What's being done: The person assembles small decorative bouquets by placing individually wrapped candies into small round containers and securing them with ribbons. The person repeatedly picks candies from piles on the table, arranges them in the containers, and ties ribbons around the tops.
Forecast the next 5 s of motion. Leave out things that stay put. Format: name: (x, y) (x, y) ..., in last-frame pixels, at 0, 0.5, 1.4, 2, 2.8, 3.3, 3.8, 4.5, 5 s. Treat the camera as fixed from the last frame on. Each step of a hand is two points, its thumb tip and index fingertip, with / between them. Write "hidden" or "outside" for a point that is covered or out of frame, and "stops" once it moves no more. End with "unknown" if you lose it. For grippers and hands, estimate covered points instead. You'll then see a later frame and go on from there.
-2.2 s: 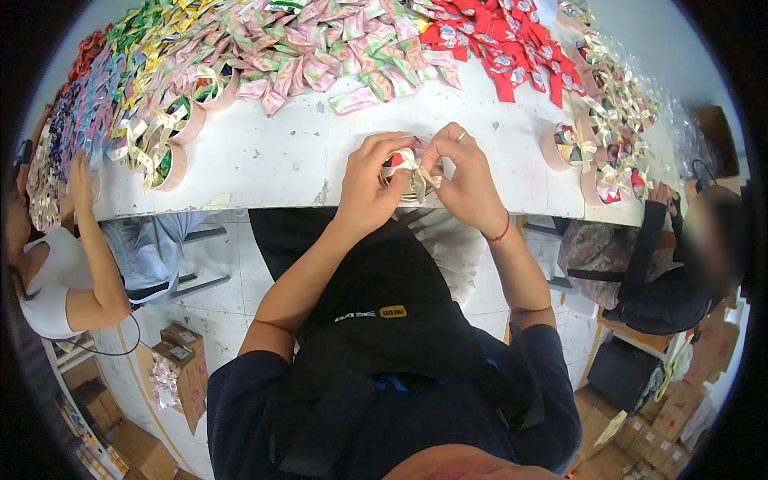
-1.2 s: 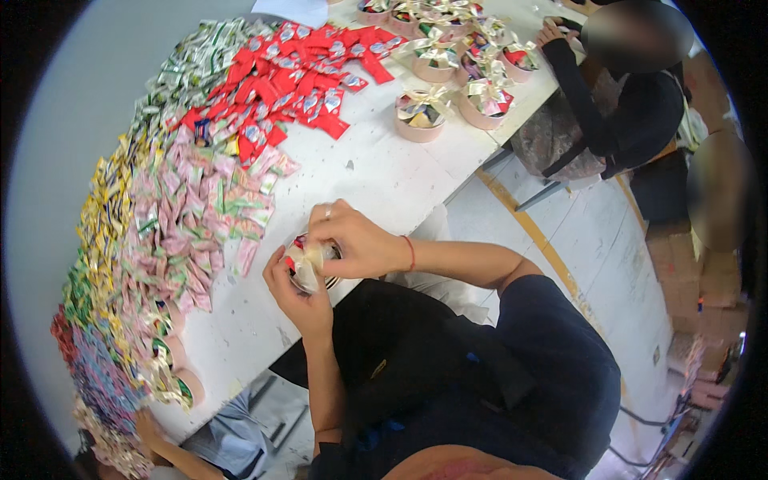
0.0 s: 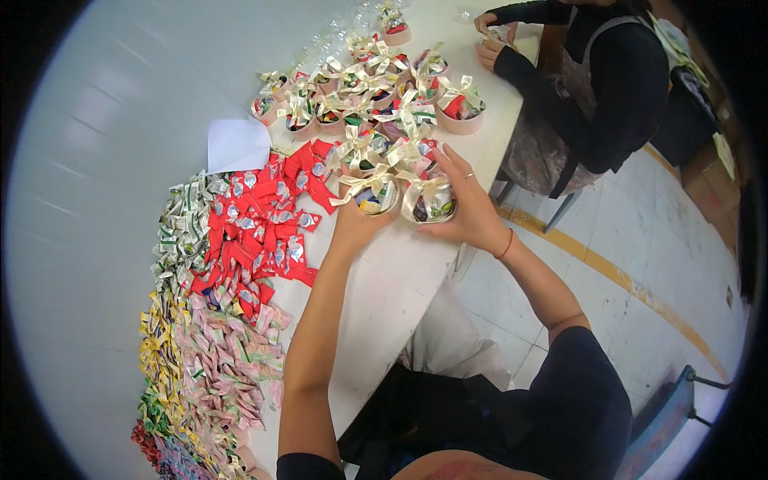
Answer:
round pink candy box with cream bow: (428, 200) (411, 150) hidden hidden (372, 134) (372, 134) (372, 134) hidden hidden
round pink candy box with cream bow: (376, 196) (367, 154) hidden hidden (347, 133) (347, 133) (347, 133) hidden hidden
round pink candy box with cream bow: (414, 158) (399, 119) hidden hidden hidden hidden hidden hidden hidden
round pink candy box with cream bow: (362, 152) (348, 123) hidden hidden hidden hidden hidden hidden hidden
red candy packet: hidden hidden hidden hidden hidden hidden (215, 256) outside outside
green and white candy packet: hidden hidden hidden hidden hidden (167, 267) (192, 341) outside outside
left hand: (398, 213)/(355, 170) (389, 162)/(365, 141) (336, 343)/(319, 314) (264, 415)/(240, 411) (177, 354)/(175, 364) (169, 280)/(159, 275) (215, 248)/(210, 254) (275, 479)/(290, 478) outside
right hand: (426, 229)/(440, 147) (408, 177)/(410, 109) (439, 121)/(467, 83) (296, 384)/(276, 386) (278, 397)/(259, 399) (288, 402)/(268, 403) (277, 393)/(260, 393) (281, 410)/(261, 415) (250, 433)/(241, 432)

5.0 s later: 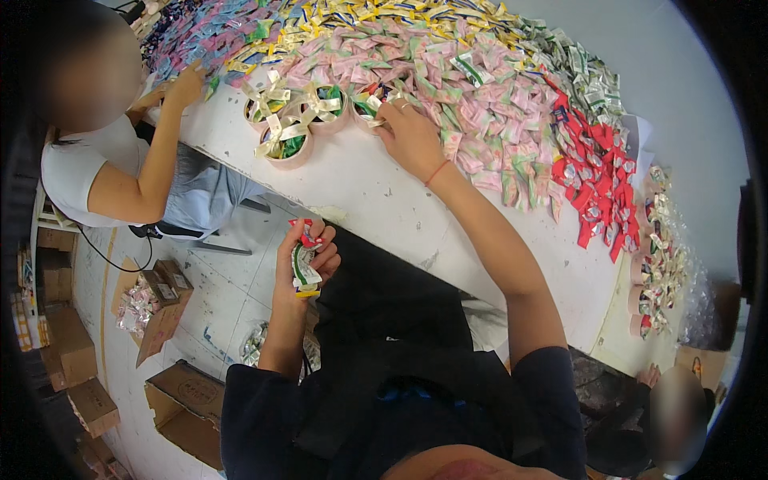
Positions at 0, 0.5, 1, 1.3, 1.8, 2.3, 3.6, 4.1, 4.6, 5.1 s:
round pink candy box with cream bow: (377, 108) (484, 244) (484, 244) (484, 244) (484, 244) (486, 244) (489, 258) (490, 261) (513, 275) (513, 275)
red candy packet: (307, 233) (427, 248) (525, 275) (525, 258) (536, 277) (547, 298) (512, 282) (522, 285) (531, 287) (514, 271)
yellow candy packet: (307, 290) (412, 298) (436, 273) (450, 259) (465, 303) (524, 278) (483, 274) (477, 274) (495, 281) hidden
green and white candy packet: (302, 264) (414, 281) (435, 272) (472, 234) (475, 277) hidden hidden hidden (445, 248) (464, 268)
pink and green candy packet: hidden (398, 245) (418, 240) (443, 196) (434, 285) (442, 231) (446, 259) (448, 268) (429, 207) (466, 283)
left hand: (298, 217)/(311, 239) (433, 248)/(430, 238) (455, 241)/(450, 228) (466, 186)/(458, 193) (465, 252)/(441, 261) (460, 245)/(464, 217) (467, 276)/(471, 258) (469, 286)/(471, 265) (461, 216)/(446, 210) (482, 271)/(495, 262)
right hand: (380, 132)/(383, 119) (513, 285)/(517, 261) (529, 285)/(528, 276) (527, 264)/(532, 258) (481, 303)/(473, 299) (530, 287)/(534, 279) (499, 281)/(500, 280) (489, 299)/(487, 280) (528, 289)/(537, 264) (514, 286)/(518, 280)

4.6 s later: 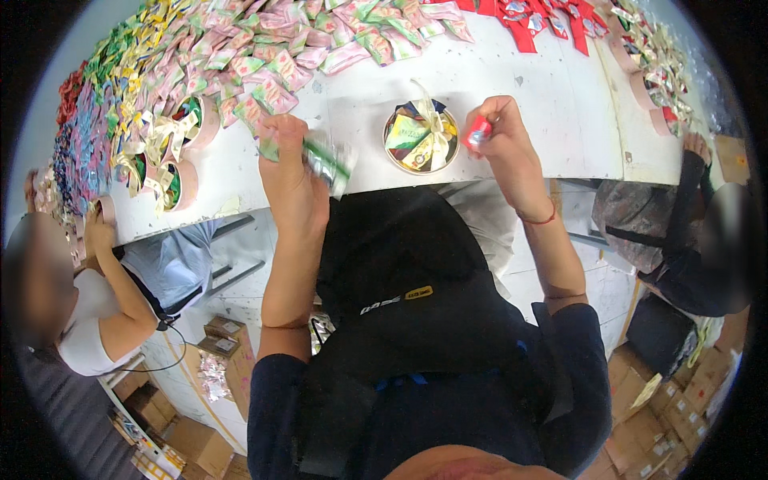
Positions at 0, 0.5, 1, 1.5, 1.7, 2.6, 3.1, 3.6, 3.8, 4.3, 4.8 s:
round pink candy box with cream bow: (421, 137) (421, 137) (415, 138) (414, 143) (411, 140) (415, 126) (421, 127) (419, 125) (419, 120) stops
red candy packet: (479, 133) (438, 128) (438, 145) (443, 150) (442, 141) hidden hidden hidden hidden hidden hidden
green and white candy packet: (324, 164) (365, 167) (404, 171) (406, 168) (407, 162) (425, 128) (427, 138) (429, 144) hidden hidden hidden
pink and green candy packet: (270, 142) (378, 183) (374, 206) (379, 203) (379, 191) (416, 180) (366, 126) (402, 128) (402, 128) (401, 128) (408, 127)
left hand: (309, 121)/(296, 127) (399, 154)/(394, 137) (396, 182)/(397, 157) (377, 200)/(396, 169) (377, 190)/(399, 161) (411, 167)/(431, 140) (373, 122)/(367, 94) (409, 134)/(402, 130) (412, 124)/(401, 113) (425, 132)/(412, 82) (420, 130)/(414, 84)
right hand: (475, 138)/(467, 101) (452, 145)/(451, 135) (455, 157)/(454, 146) (453, 154)/(452, 146) (440, 155)/(439, 133) (439, 144)/(431, 122) (443, 138)/(446, 129) (439, 127)/(435, 112) (441, 134)/(427, 107) (443, 132)/(446, 95) (440, 135)/(442, 129)

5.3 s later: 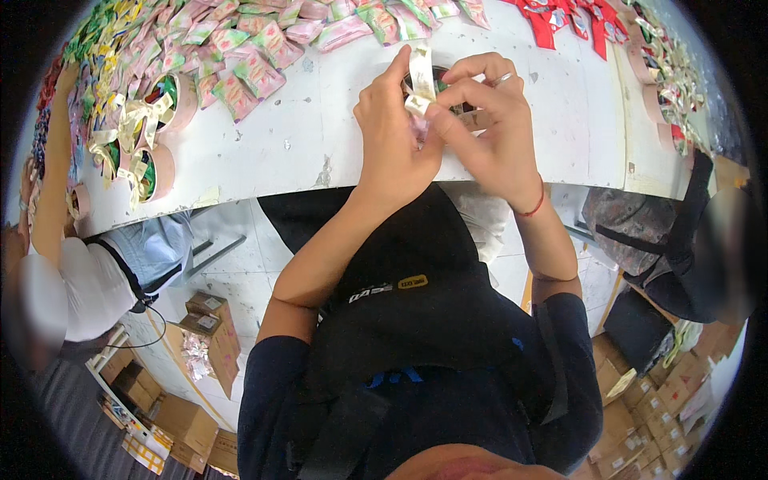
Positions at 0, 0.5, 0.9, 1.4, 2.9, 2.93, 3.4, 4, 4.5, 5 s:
round pink candy box with cream bow: (431, 106) (445, 104) (461, 100) (451, 115) (646, 122) stops
pink and green candy packet: (420, 127) (421, 117) (437, 105) (447, 107) hidden hidden hidden hidden hidden hidden
yellow candy packet: hidden hidden hidden hidden hidden hidden hidden outside outside (187, 119)
green and white candy packet: hidden hidden hidden hidden hidden hidden hidden hidden outside (308, 98)
left hand: (435, 123)/(404, 51) (448, 119)/(422, 77) (454, 121)/(428, 69) (449, 115)/(439, 83) (239, 96)/(226, 95) (228, 87)/(216, 92) unknown
right hand: (440, 112)/(443, 99) (443, 118)/(453, 107) (477, 90)/(487, 50) (433, 149)/(488, 60) (499, 7)/outside (491, 3)/outside outside outside outside (287, 102)/(296, 87)

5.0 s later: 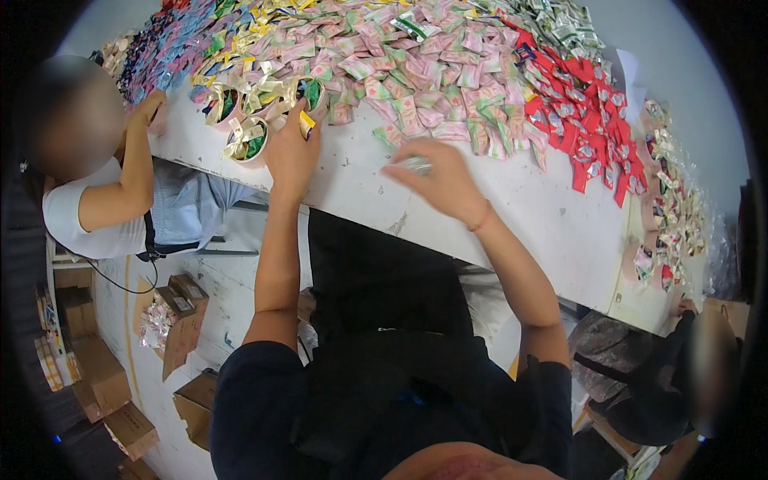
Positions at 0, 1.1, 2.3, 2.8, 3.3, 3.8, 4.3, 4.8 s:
round pink candy box with cream bow: (307, 97) (423, 175) (436, 179) (435, 172) (437, 172) (434, 172) (434, 178) (437, 181)
pink and green candy packet: hidden hidden hidden hidden hidden (417, 126) (412, 148) hidden
yellow candy packet: (306, 124) (468, 200) (428, 191) (435, 189) hidden hidden hidden hidden
green and white candy packet: (412, 166) (507, 213) (476, 207) (473, 169) (469, 192) (473, 175) (460, 191) (453, 182)
left hand: (321, 125)/(307, 109) (414, 191)/(397, 136) (425, 160)/(415, 156) (431, 180)/(428, 153) (430, 174)/(426, 149) (425, 131)/(420, 112) (418, 152)/(420, 150) (424, 162)/(430, 156)
right hand: (397, 160)/(406, 153) (483, 212)/(480, 196) (462, 216)/(447, 197) (453, 181)/(451, 173) (470, 199)/(456, 189) (455, 177)/(476, 155) (459, 200)/(459, 184) (462, 189)/(458, 178)

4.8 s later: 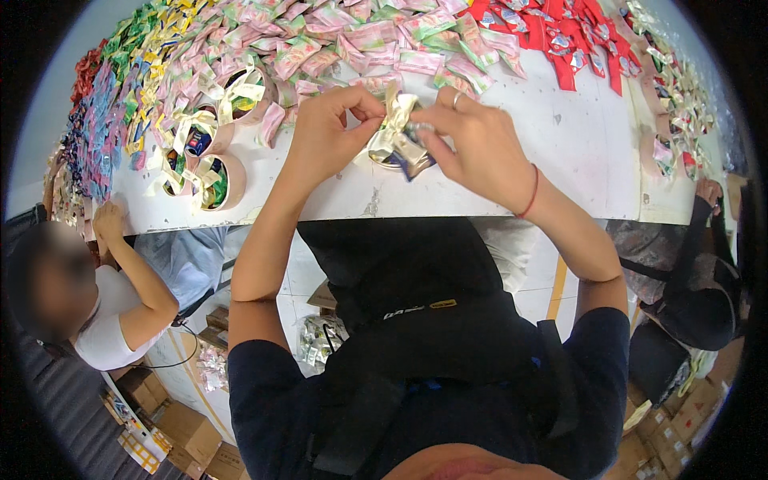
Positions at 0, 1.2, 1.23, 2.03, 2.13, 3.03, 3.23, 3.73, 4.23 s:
round pink candy box with cream bow: (397, 138) (412, 135) (413, 134) (426, 134) (425, 132) (412, 135) (413, 135) (414, 131) (419, 131)
green and white candy packet: (414, 133) hidden hidden hidden hidden (443, 127) (442, 124) hidden hidden
red candy packet: hidden (410, 133) (412, 132) (458, 148) (465, 135) (440, 159) (440, 158) (443, 147) (446, 141)
left hand: (375, 123)/(378, 113) (426, 160)/(387, 118) (424, 156)/(385, 115) (406, 126)/(399, 121) (408, 122)/(399, 116) (381, 132)/(374, 112) (376, 132)/(376, 117) (385, 123)/(390, 106) (439, 152)/(398, 95)
right hand: (428, 137)/(419, 126) (436, 171)/(428, 137) (440, 171)/(432, 139) (455, 138)/(461, 122) (449, 135)/(452, 116) (450, 140)/(440, 121) (450, 134)/(449, 124) (439, 117)/(435, 94) (455, 145)/(454, 110)

